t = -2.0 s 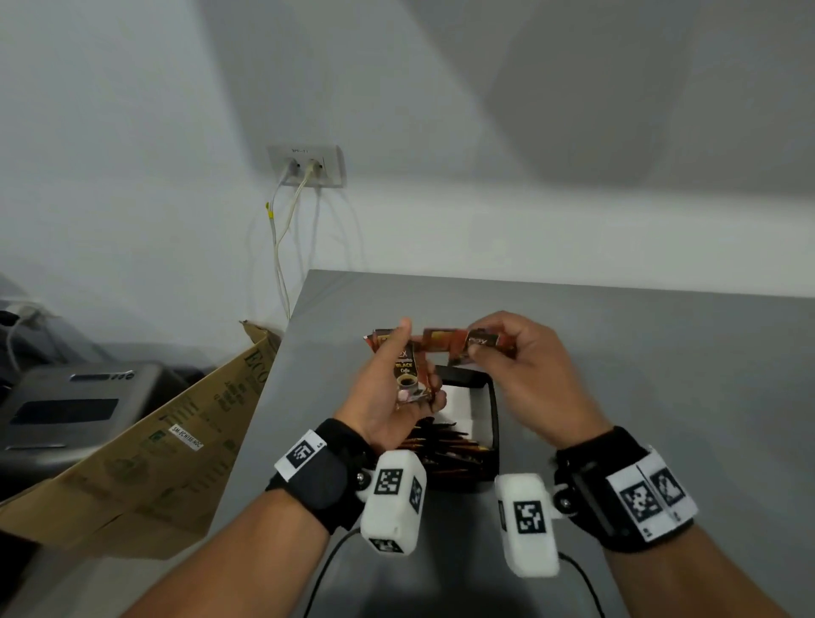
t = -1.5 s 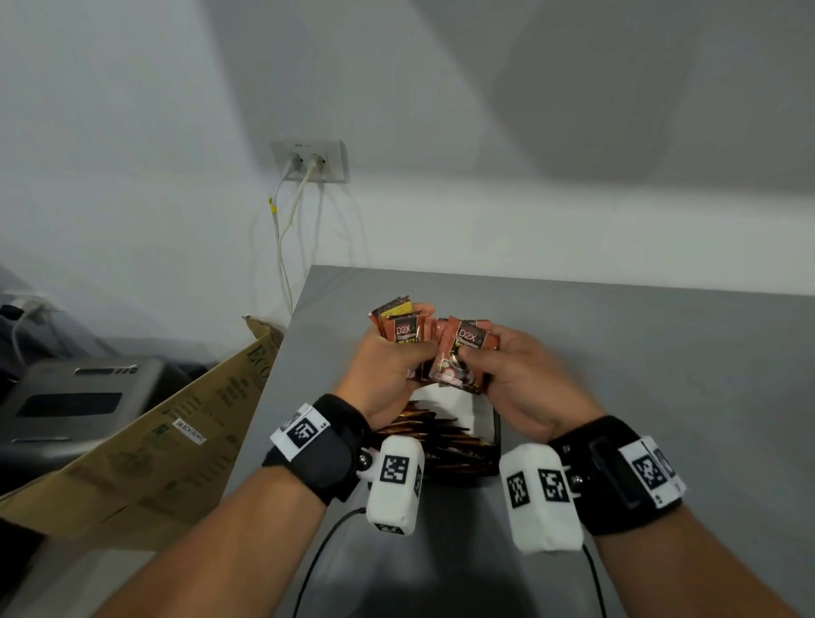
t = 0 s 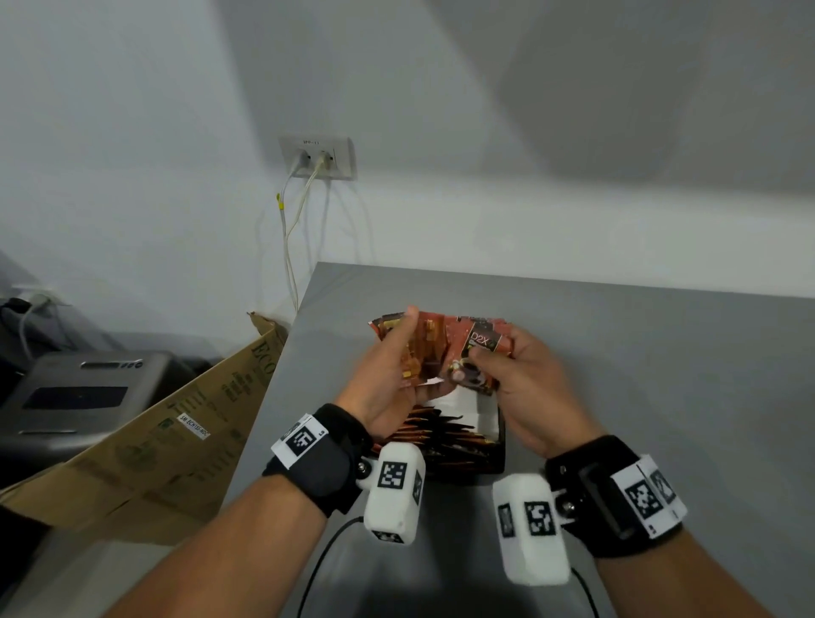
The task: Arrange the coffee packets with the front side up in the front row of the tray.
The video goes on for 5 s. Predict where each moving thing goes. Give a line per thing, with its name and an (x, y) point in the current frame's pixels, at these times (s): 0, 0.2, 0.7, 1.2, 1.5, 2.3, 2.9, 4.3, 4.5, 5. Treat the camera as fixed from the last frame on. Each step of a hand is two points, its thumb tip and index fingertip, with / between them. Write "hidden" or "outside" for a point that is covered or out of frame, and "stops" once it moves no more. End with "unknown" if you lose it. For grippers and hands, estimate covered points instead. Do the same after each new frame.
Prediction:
stack of red coffee packets: (474, 348) (453, 363) (465, 351) (466, 350) (471, 337) (486, 331) (460, 359) (466, 364) (464, 344) (435, 362)
bunch of orange and yellow coffee packets: (411, 344) (388, 330) (397, 318) (411, 334) (394, 335) (401, 334) (376, 327) hidden hidden hidden
left hand: (419, 311)/(452, 334) (427, 323)/(432, 327) (419, 335)/(430, 310) (445, 352)/(459, 335) (423, 316)/(440, 336) (413, 333)/(428, 330) (417, 325)/(419, 334) (416, 338)/(414, 327) (422, 331)/(413, 322) (449, 351)/(464, 346)
right hand: (470, 351)/(460, 332) (457, 369)/(443, 350) (466, 354)/(451, 333) (463, 352)/(447, 331) (473, 336)/(466, 321) (489, 327)/(477, 310) (459, 359)/(452, 341) (462, 362)/(452, 339) (474, 345)/(454, 323) (427, 370)/(430, 328)

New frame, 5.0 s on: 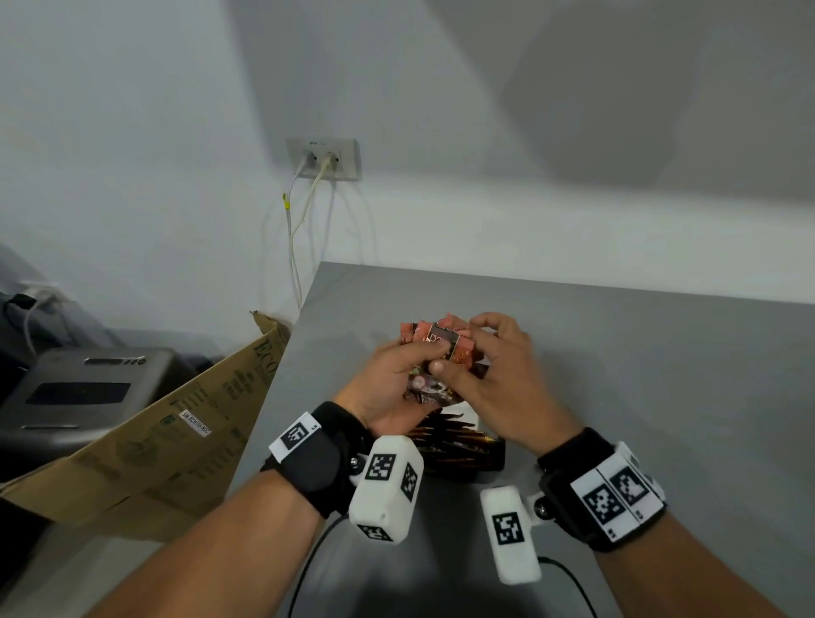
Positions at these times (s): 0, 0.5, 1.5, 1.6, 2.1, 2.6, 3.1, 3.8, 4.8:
stack of red coffee packets: (438, 358) (429, 379) (411, 364) (416, 351) (369, 340) (344, 354) (344, 355) (359, 344) (356, 358)
red-brown coffee packet: hidden hidden hidden hidden (448, 332) (403, 365) (400, 361) (407, 362) (407, 362)
left hand: (452, 348)/(466, 344) (452, 374)/(467, 345) (427, 366)/(438, 353) (433, 366)/(448, 331) (384, 329)/(386, 314) (353, 351)/(363, 339) (352, 355)/(362, 341) (383, 344)/(378, 330) (374, 354)/(375, 338)
right hand: (430, 365)/(433, 325) (419, 426)/(403, 313) (407, 406)/(384, 320) (407, 390)/(397, 305) (467, 321)/(461, 321) (423, 352)/(410, 358) (419, 348)/(407, 353) (455, 334)/(447, 335) (454, 353)/(449, 359)

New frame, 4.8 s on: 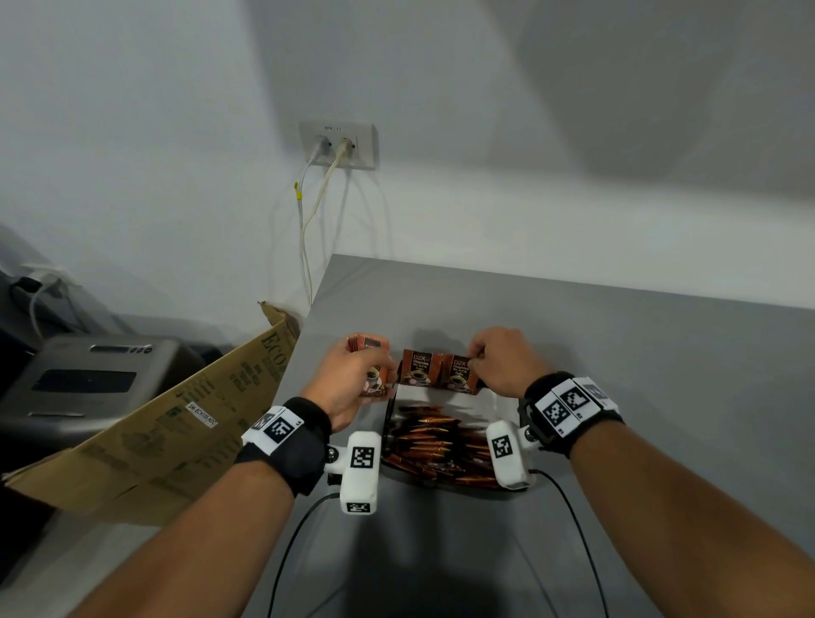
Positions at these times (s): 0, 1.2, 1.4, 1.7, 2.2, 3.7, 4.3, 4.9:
stack of red coffee packets: (372, 366) (396, 361) (399, 362) (421, 363) (405, 353) (432, 356) (416, 369) (428, 372)
red-brown coffee packet: hidden hidden hidden hidden hidden (486, 359) (499, 388) (499, 392)
left hand: (390, 362)/(392, 345) (419, 359)/(418, 342) (421, 360)/(422, 343) (432, 377)/(439, 347) (426, 356)/(425, 337) (461, 362)/(458, 342) (427, 384)/(433, 359) (439, 386)/(442, 359)
right hand: (475, 361)/(469, 366) (512, 366)/(503, 370) (512, 369)/(505, 372) (494, 344)/(490, 333) (520, 357)/(513, 358) (509, 354)/(502, 347) (521, 382)/(512, 381) (518, 377)/(511, 374)

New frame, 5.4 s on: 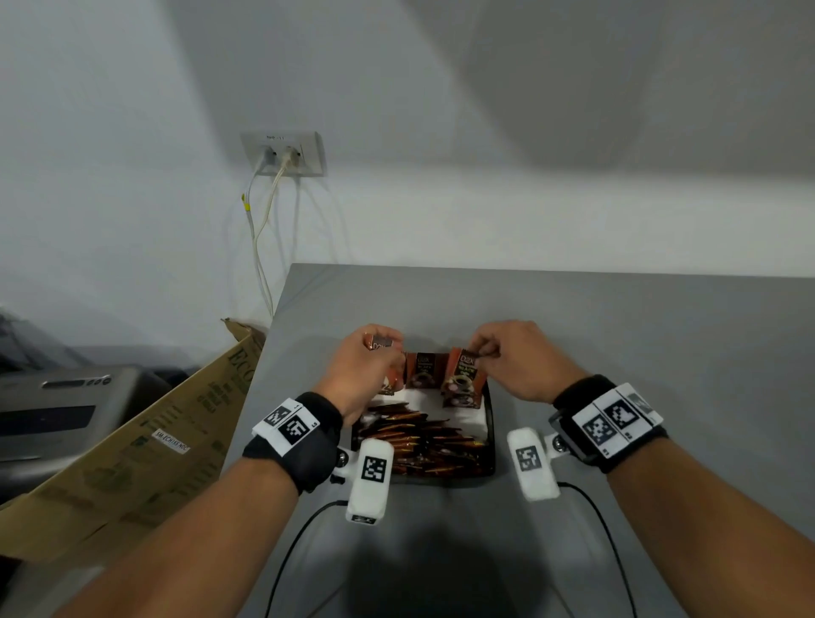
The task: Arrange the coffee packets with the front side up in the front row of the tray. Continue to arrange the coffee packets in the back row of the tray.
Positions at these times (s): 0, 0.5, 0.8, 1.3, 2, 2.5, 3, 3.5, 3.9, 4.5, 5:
stack of red coffee packets: (386, 361) (381, 369) (393, 371) (385, 358) (401, 371) hidden hidden hidden hidden hidden hidden
red-brown coffee packet: hidden hidden hidden hidden hidden (435, 381) (464, 399) (460, 414) stops
bunch of orange coffee packets: hidden hidden hidden hidden hidden hidden hidden hidden (406, 402) (404, 383) (401, 374)
left hand: (397, 362)/(403, 341) (388, 379)/(396, 360) (404, 380)/(402, 354) (397, 368)/(410, 354) (407, 385)/(410, 365) (442, 395)/(432, 361) (384, 379)/(392, 362) (390, 433)/(404, 386) (392, 414)/(404, 383) (394, 393)/(402, 369) (408, 350)/(428, 348)
right hand: (479, 358)/(467, 355) (477, 375)/(464, 370) (468, 371)/(466, 361) (477, 363)/(469, 361) (475, 376)/(469, 377) (441, 368)/(437, 356) (473, 388)/(463, 385) (449, 394)/(444, 377) (422, 408)/(414, 399) (420, 383)/(403, 370) (408, 350)/(403, 323)

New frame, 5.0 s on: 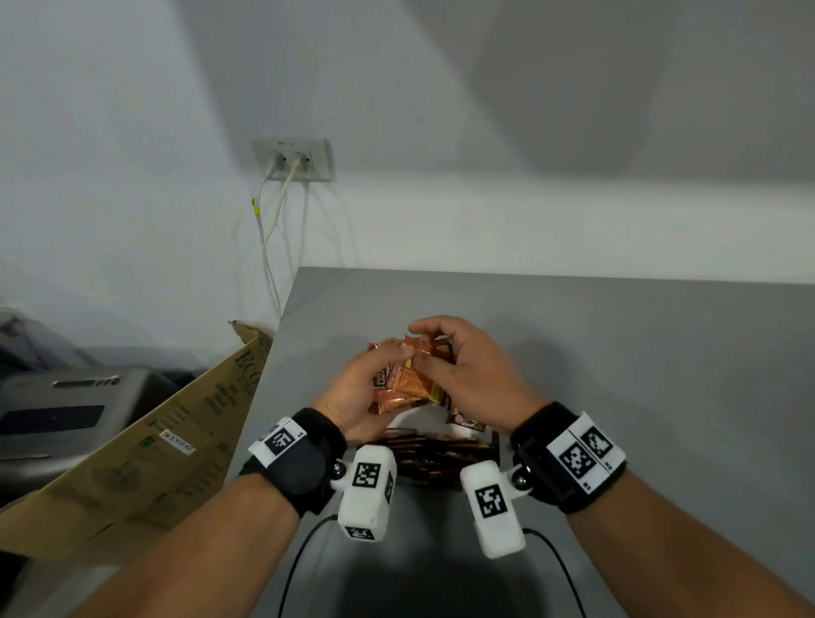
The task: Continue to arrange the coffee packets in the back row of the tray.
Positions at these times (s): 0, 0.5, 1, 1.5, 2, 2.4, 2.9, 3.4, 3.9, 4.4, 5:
bunch of orange coffee packets: (407, 376) (405, 389) (411, 389) (416, 375) (407, 365) (408, 373) (391, 351) (402, 360) (398, 362) (401, 344) (407, 340)
bunch of red coffee packets: hidden hidden hidden hidden hidden (453, 328) (446, 356) (453, 351) (448, 357) (487, 330) (454, 356)
left hand: (414, 352)/(434, 351) (412, 368)/(434, 359) (431, 382)/(445, 359) (434, 381)/(441, 337) (418, 338)/(424, 324) (428, 379)/(431, 342) (417, 350)/(412, 316) (421, 356)/(424, 321) (419, 354)/(425, 330) (408, 352)/(402, 313) (425, 359)/(435, 322)
right hand: (414, 352)/(410, 326) (413, 376)/(397, 331) (411, 424)/(391, 352) (432, 366)/(421, 345) (425, 381)/(442, 371) (455, 339)/(438, 316) (446, 351)/(431, 341) (451, 342)/(435, 334) (445, 358)/(428, 344) (484, 331)/(472, 305) (457, 347)/(446, 348)

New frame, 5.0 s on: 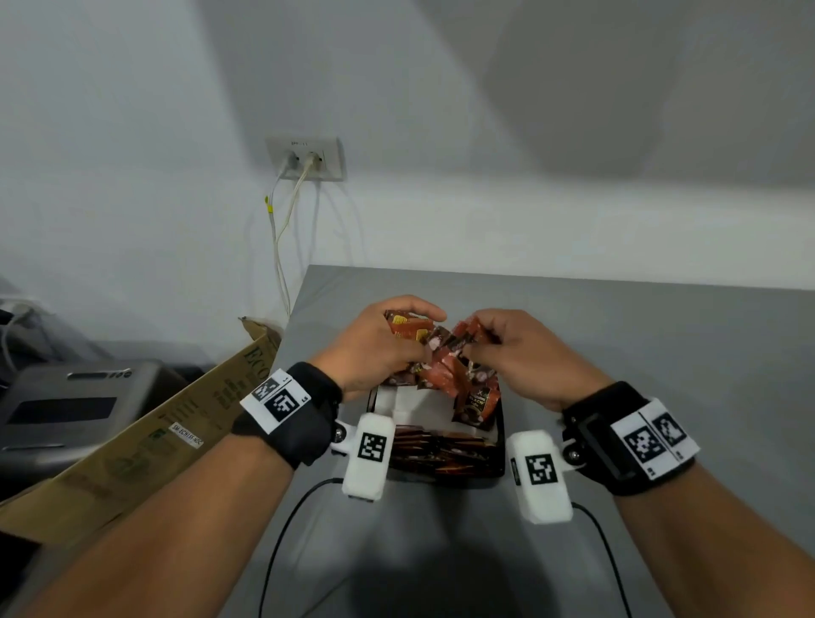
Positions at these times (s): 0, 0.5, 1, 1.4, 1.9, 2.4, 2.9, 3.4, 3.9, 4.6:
bunch of orange coffee packets: (415, 336) (413, 348) (416, 343) (404, 333) (406, 346) (397, 358) (406, 326) (407, 334) (402, 335) (405, 346)
bunch of red coffee packets: (461, 353) (465, 321) (468, 343) (453, 355) (473, 330) (466, 328) (468, 331) (489, 328) (459, 343) (459, 350)
left hand: (433, 355)/(444, 319) (444, 349)/(440, 317) (441, 339)/(438, 319) (412, 335)/(408, 307) (419, 343)/(431, 315) (408, 301)/(431, 329) (432, 338)/(423, 307) (416, 338)/(415, 310) (431, 344)/(424, 311) (424, 324)/(434, 326)
right hand: (464, 344)/(454, 345) (472, 316)/(464, 304) (461, 339)/(447, 328) (458, 366)/(438, 334) (470, 329)/(455, 315) (466, 329)/(454, 319) (470, 330)/(450, 319) (491, 327)/(479, 309) (454, 343)/(442, 327) (455, 345)/(440, 335)

